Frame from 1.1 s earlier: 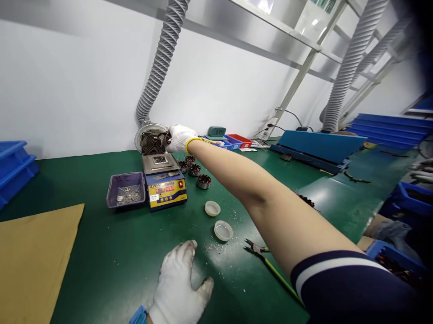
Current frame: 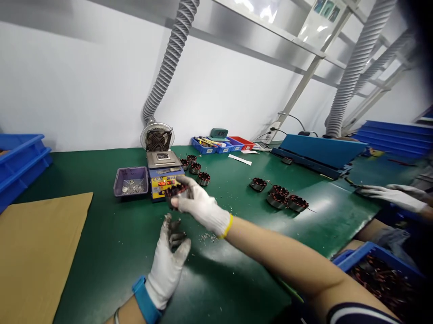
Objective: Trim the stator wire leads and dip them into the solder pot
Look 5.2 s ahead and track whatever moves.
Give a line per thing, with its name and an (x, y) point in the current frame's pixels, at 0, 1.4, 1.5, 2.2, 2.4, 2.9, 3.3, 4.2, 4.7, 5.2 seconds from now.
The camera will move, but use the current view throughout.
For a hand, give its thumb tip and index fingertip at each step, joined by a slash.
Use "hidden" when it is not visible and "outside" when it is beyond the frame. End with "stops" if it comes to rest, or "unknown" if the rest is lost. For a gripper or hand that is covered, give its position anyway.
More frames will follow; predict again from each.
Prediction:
copper-wound stator: hidden (173, 154) (173, 153) (198, 175) (219, 185) (241, 215) (235, 215) (198, 157) (167, 146) (176, 152)
left hand: (187, 236)/(171, 216) (194, 246)/(178, 220) (194, 246)/(178, 220) (192, 241)/(177, 219) (194, 241)/(178, 218) (196, 242)/(177, 217) (197, 242)/(178, 219) (196, 248)/(182, 224) stops

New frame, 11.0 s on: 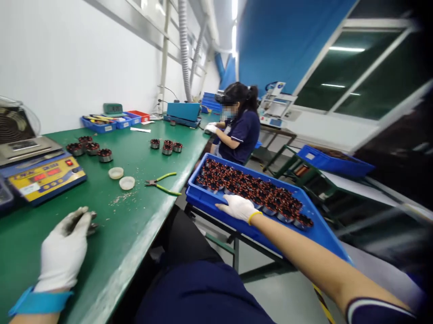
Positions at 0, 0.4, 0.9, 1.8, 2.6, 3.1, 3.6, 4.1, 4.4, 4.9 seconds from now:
copper-wound stator: (155, 144) (155, 144) (155, 144) (143, 149) (98, 208) (103, 194) (103, 198) (112, 192) (136, 168) (131, 170)
left hand: (89, 215)/(85, 209) (84, 218)/(79, 212) (92, 215)/(87, 214) (96, 203)/(95, 204) (69, 205)/(95, 207) (67, 206)/(73, 227) (104, 221)/(68, 214) (99, 225)/(74, 215) (103, 221)/(83, 216) (103, 219)/(87, 215)
right hand: (217, 204)/(224, 202) (206, 184)/(211, 172) (156, 155)/(158, 141) (151, 155)/(148, 151) (106, 228)/(85, 204) (106, 210)/(94, 186) (107, 213)/(95, 190) (115, 210)/(107, 185) (139, 183)/(136, 165) (138, 182)/(131, 168)

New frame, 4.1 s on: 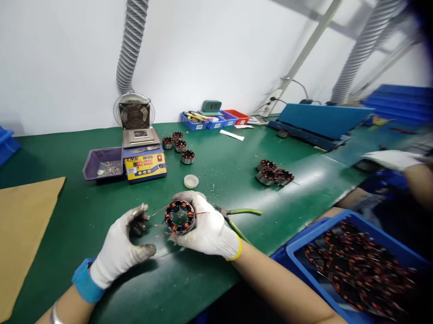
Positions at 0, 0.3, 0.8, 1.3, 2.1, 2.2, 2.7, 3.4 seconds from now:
copper-wound stator: (180, 217) (216, 193) (208, 190) (207, 194) (210, 191) (208, 180) (139, 115) (142, 111)
left hand: (156, 242)/(145, 208) (161, 232)/(151, 207) (162, 230)/(153, 208) (161, 229)/(154, 208) (162, 226)/(154, 209) (165, 229)/(157, 209) (165, 234)/(164, 211) (165, 231)/(166, 211)
right hand: (175, 232)/(177, 196) (210, 207)/(214, 182) (208, 203)/(206, 181) (208, 208)/(204, 186) (207, 190)/(204, 189) (204, 178)/(201, 177) (137, 117)/(139, 119) (135, 116)/(147, 112)

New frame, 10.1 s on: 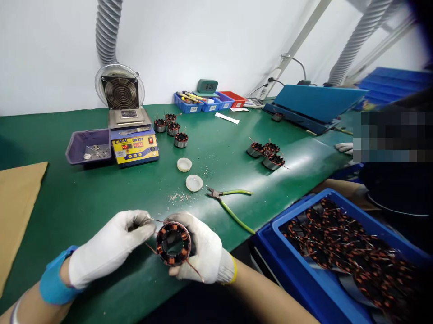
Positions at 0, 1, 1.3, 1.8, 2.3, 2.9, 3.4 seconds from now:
copper-wound stator: (173, 243) (216, 196) (213, 178) (206, 179) (206, 171) (147, 98) (126, 95)
left hand: (157, 226)/(147, 237) (152, 204)/(150, 203) (152, 206)/(153, 205) (154, 206)/(154, 206) (152, 206)/(152, 193) (152, 204)/(154, 192) (153, 206)/(158, 194)
right hand: (169, 279)/(170, 220) (209, 214)/(213, 183) (210, 188)/(210, 169) (203, 186)/(203, 172) (204, 172)/(201, 167) (151, 103)/(142, 90) (127, 99)/(122, 94)

